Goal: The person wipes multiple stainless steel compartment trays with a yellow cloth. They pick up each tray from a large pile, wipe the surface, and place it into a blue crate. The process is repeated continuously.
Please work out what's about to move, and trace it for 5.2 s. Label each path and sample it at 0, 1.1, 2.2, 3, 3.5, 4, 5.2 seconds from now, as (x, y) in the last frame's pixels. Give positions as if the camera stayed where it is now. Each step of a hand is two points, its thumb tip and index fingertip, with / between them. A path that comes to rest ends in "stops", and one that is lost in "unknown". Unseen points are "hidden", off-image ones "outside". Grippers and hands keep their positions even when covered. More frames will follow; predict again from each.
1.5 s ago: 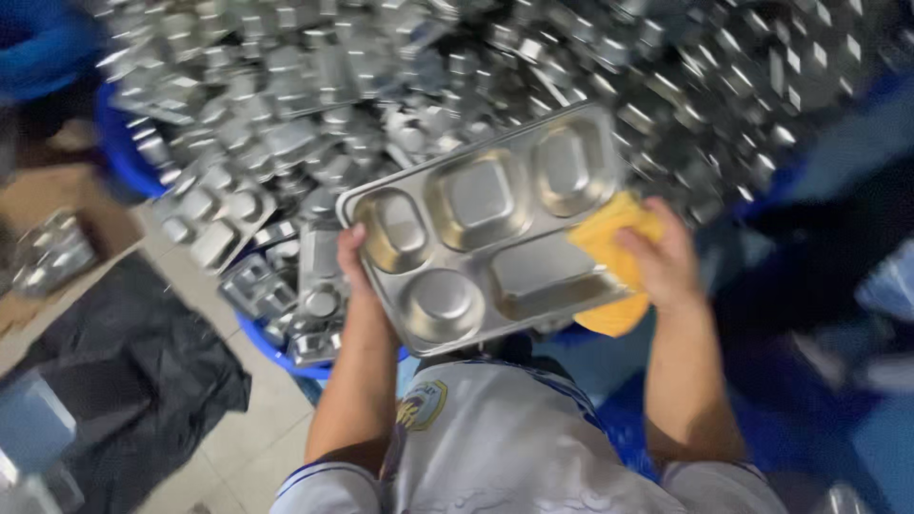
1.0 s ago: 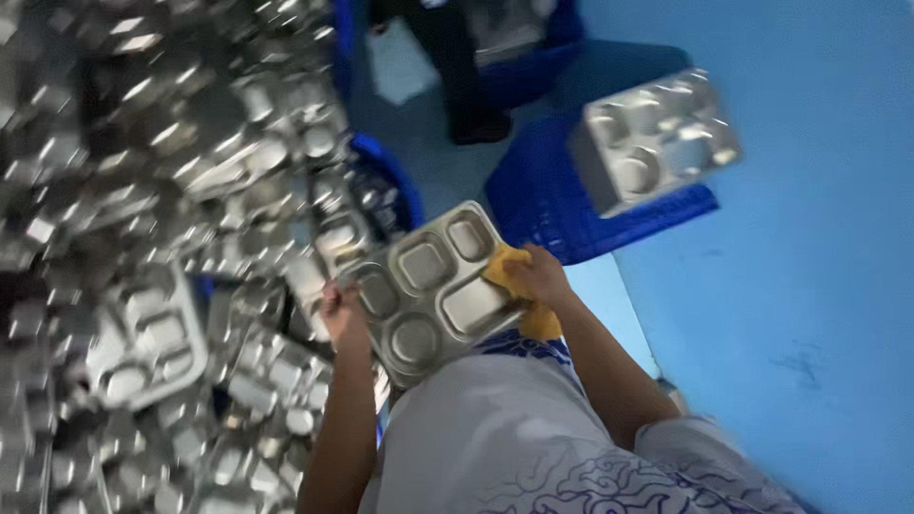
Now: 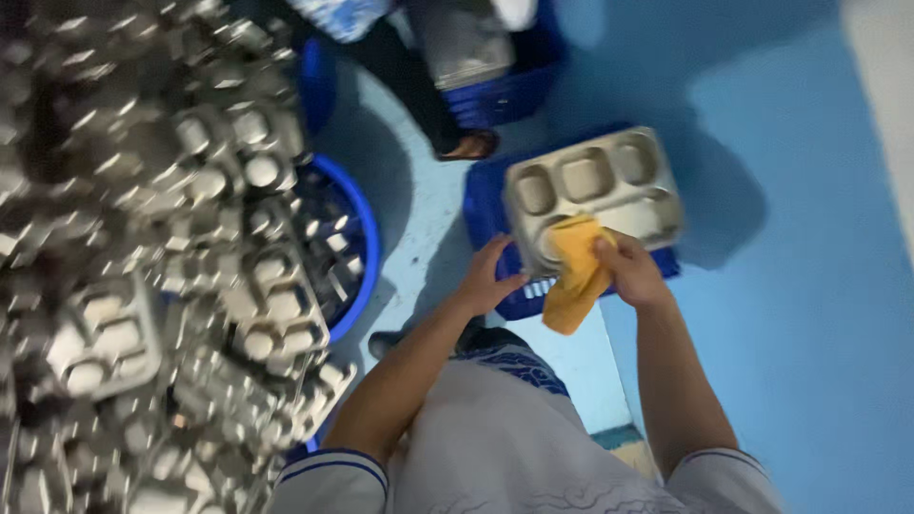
yellow cloth: (576, 268) (217, 350) (50, 389) outside outside outside (28, 417)
steel compartment tray: hidden (144, 393) (14, 382) outside outside (7, 491) outside
left hand: (528, 279)/(516, 233) (242, 382)/(225, 376) (42, 440)/(86, 413) outside outside outside outside
right hand: (592, 241)/(577, 242) (230, 319)/(221, 325) (89, 409)/(23, 386) outside outside outside (30, 429)/outside

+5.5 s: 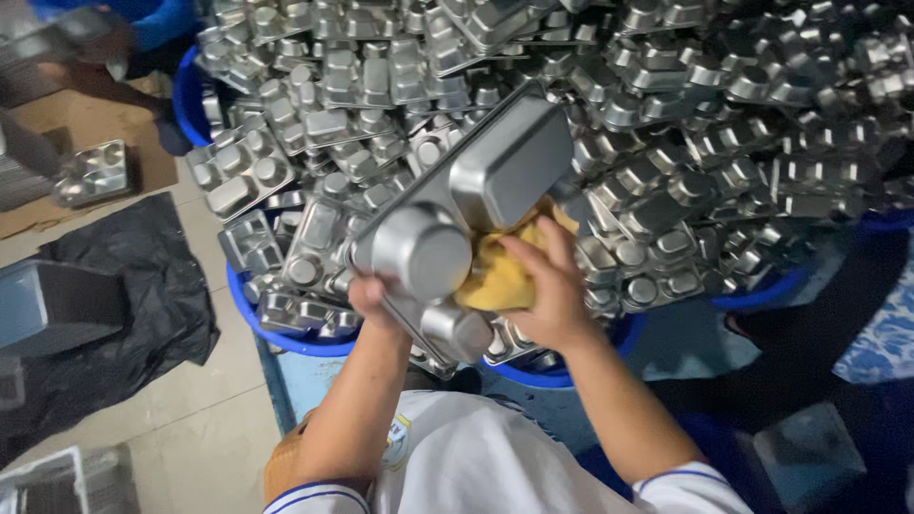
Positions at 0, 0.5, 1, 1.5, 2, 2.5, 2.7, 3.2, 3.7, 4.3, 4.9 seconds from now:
yellow cloth: (511, 267) (604, 198) (543, 242) (541, 276) (490, 353) (487, 298) (474, 290) (625, 137) (540, 298) (561, 181) (460, 255)
steel compartment tray: (464, 228) (434, 226) (449, 252) (422, 209) (439, 193) (507, 215) (479, 221) (543, 270) (504, 175) (468, 237) (456, 266)
left hand: (353, 275)/(381, 221) (330, 288)/(364, 226) (360, 289)/(398, 242) (385, 275)/(396, 233) (396, 282)/(413, 232) (465, 364)/(503, 231) (436, 351)/(465, 240) (509, 424)/(580, 338) (440, 289)/(380, 207) (387, 264)/(404, 230) (390, 295)/(391, 237)
right hand: (505, 300)/(525, 238) (590, 239)/(606, 190) (532, 258)/(530, 225) (542, 319)/(530, 272) (499, 322)/(502, 299) (463, 372)/(482, 275) (459, 350)/(487, 263) (638, 206)/(593, 165) (542, 258)/(551, 245) (509, 264)/(528, 209) (432, 296)/(436, 255)

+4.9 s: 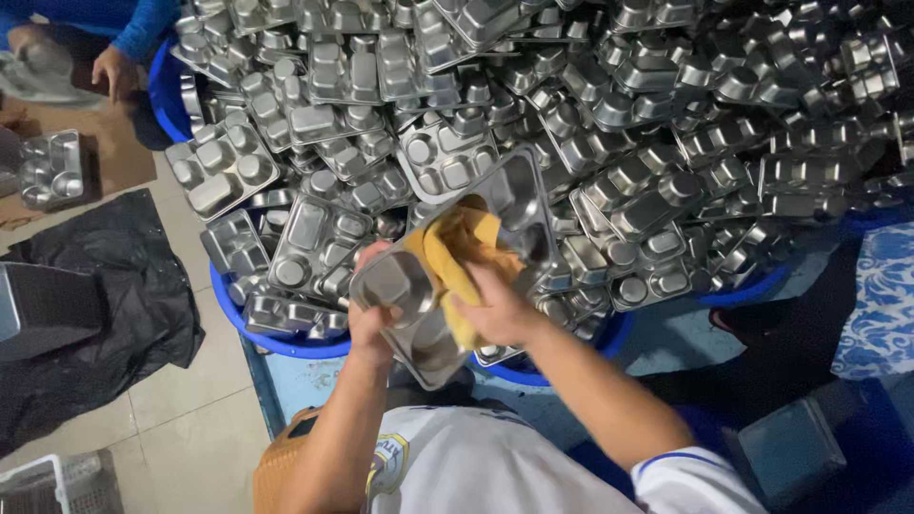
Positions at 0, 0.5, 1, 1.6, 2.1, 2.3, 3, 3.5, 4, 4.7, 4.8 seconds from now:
yellow cloth: (464, 260) (491, 258) (716, 498) outside outside outside (479, 360) (453, 325) (507, 355) (546, 319) (552, 318)
steel compartment tray: (454, 268) (472, 249) (637, 318) outside outside outside stops
steel compartment tray: (544, 309) (544, 309) (544, 309) (544, 309) (544, 309) (544, 309) (544, 309) (544, 309) (544, 309) (505, 274) (501, 280)
left hand: (394, 304)/(391, 242) (409, 284)/(411, 227) (549, 272)/(579, 257) outside outside outside/(683, 506) (433, 330)/(458, 317) (436, 319)/(441, 306) (485, 311)/(485, 309) (499, 299)/(493, 298) (483, 299)/(469, 302)
right hand: (437, 303)/(438, 260) (516, 258)/(508, 237) outside/(816, 481) outside outside outside (514, 363)/(506, 347) (480, 330)/(475, 321) (531, 356)/(520, 342) (580, 331)/(563, 314) (581, 325)/(563, 311)

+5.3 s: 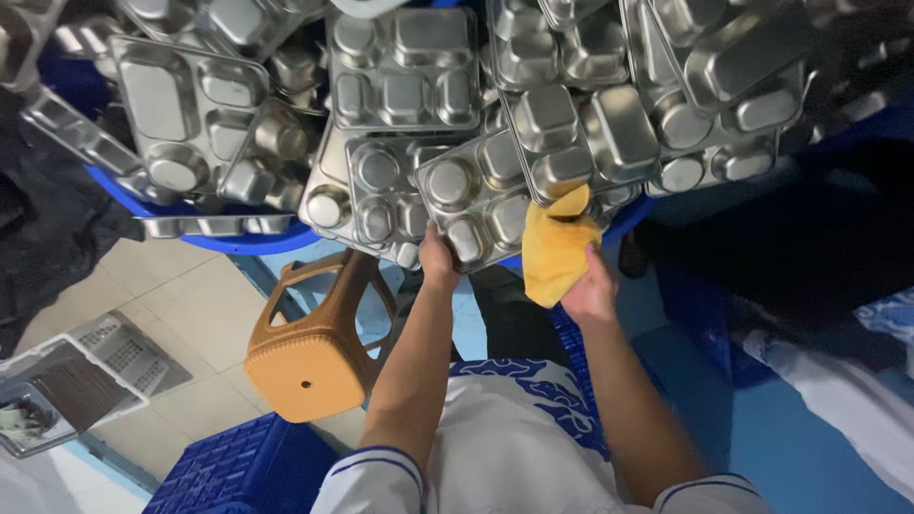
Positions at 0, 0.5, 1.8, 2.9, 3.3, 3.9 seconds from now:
yellow cloth: (557, 247) (499, 297) outside outside hidden outside
steel compartment tray: (483, 200) (380, 199) hidden outside hidden hidden
left hand: (428, 221)/(444, 227) (312, 275)/(314, 256) unknown
right hand: (591, 246)/(569, 225) (545, 322)/(507, 258) outside outside/(368, 463) unknown

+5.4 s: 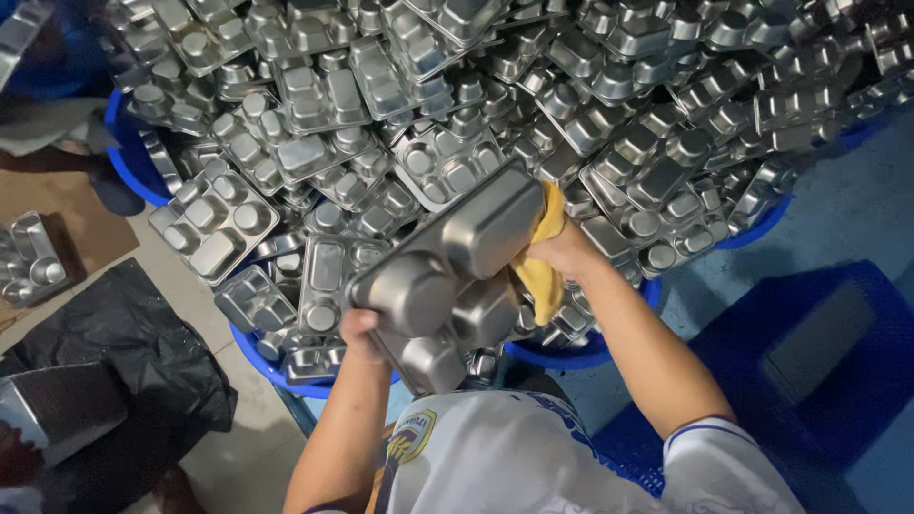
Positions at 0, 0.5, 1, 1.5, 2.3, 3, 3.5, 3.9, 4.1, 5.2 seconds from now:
yellow cloth: (544, 254) (568, 255) (617, 245) (859, 326) outside (698, 458) (507, 358) (469, 350) (472, 358) (377, 274)
steel compartment tray: (450, 278) (436, 258) (530, 288) (628, 263) outside outside outside outside outside hidden
steel compartment tray: hidden hidden hidden hidden hidden hidden (455, 292) (451, 290) (455, 294) (381, 236)
left hand: (371, 318)/(411, 262) (325, 292)/(360, 251) (468, 335)/(503, 306) (528, 343)/(616, 349) (720, 447)/(711, 450) (678, 442)/(669, 411) (471, 329)/(458, 321) (422, 274)/(412, 282) (422, 275)/(423, 286) (364, 313)/(369, 240)
right hand: (524, 249)/(519, 216) (572, 222)/(557, 217) (659, 231)/(599, 212) (813, 344)/(841, 287) outside (685, 472)/(685, 458) (517, 372)/(503, 346) (475, 361)/(465, 347) (479, 364)/(469, 351) (377, 323)/(385, 267)

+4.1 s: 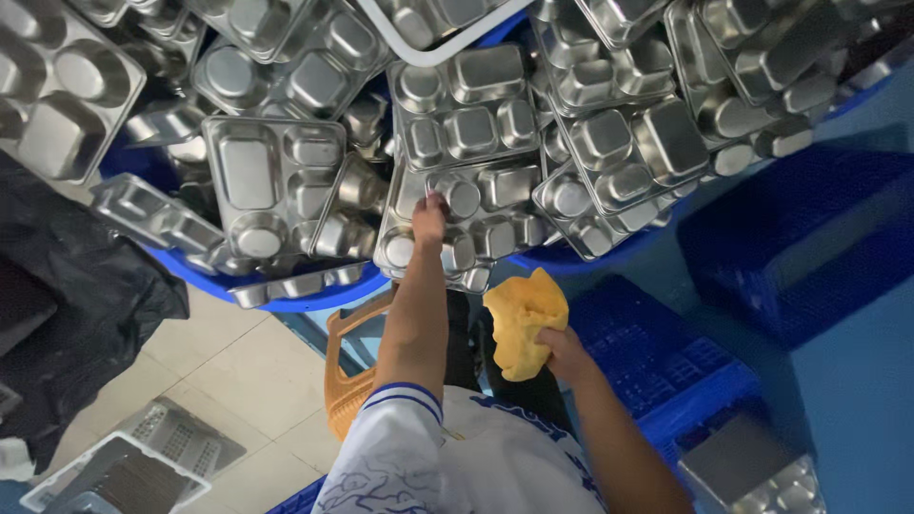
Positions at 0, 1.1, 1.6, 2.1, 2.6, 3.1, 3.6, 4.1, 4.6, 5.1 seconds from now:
yellow cloth: (524, 321) (398, 441) (548, 394) (550, 423) (675, 294) (599, 453) (813, 470) outside (654, 403) (669, 489)
steel compartment tray: (486, 211) (395, 407) (504, 478) (493, 461) (444, 448) (458, 348) (487, 172) (433, 326) (412, 354) (431, 431)
left hand: (434, 183)/(436, 195) outside/(356, 324) outside/(473, 430) outside/(470, 419) outside/(298, 478) outside/(291, 385) outside/(400, 356) outside/(318, 374) (257, 439)/(320, 299) outside/(403, 351)
right hand: (535, 334)/(517, 306) (412, 502)/(417, 449) (541, 436)/(564, 369) (523, 415)/(623, 287) (651, 133)/(605, 115) (620, 353)/(592, 291) (703, 384)/(661, 299) outside/(631, 435) (641, 437)/(633, 411) (567, 513)/(654, 434)

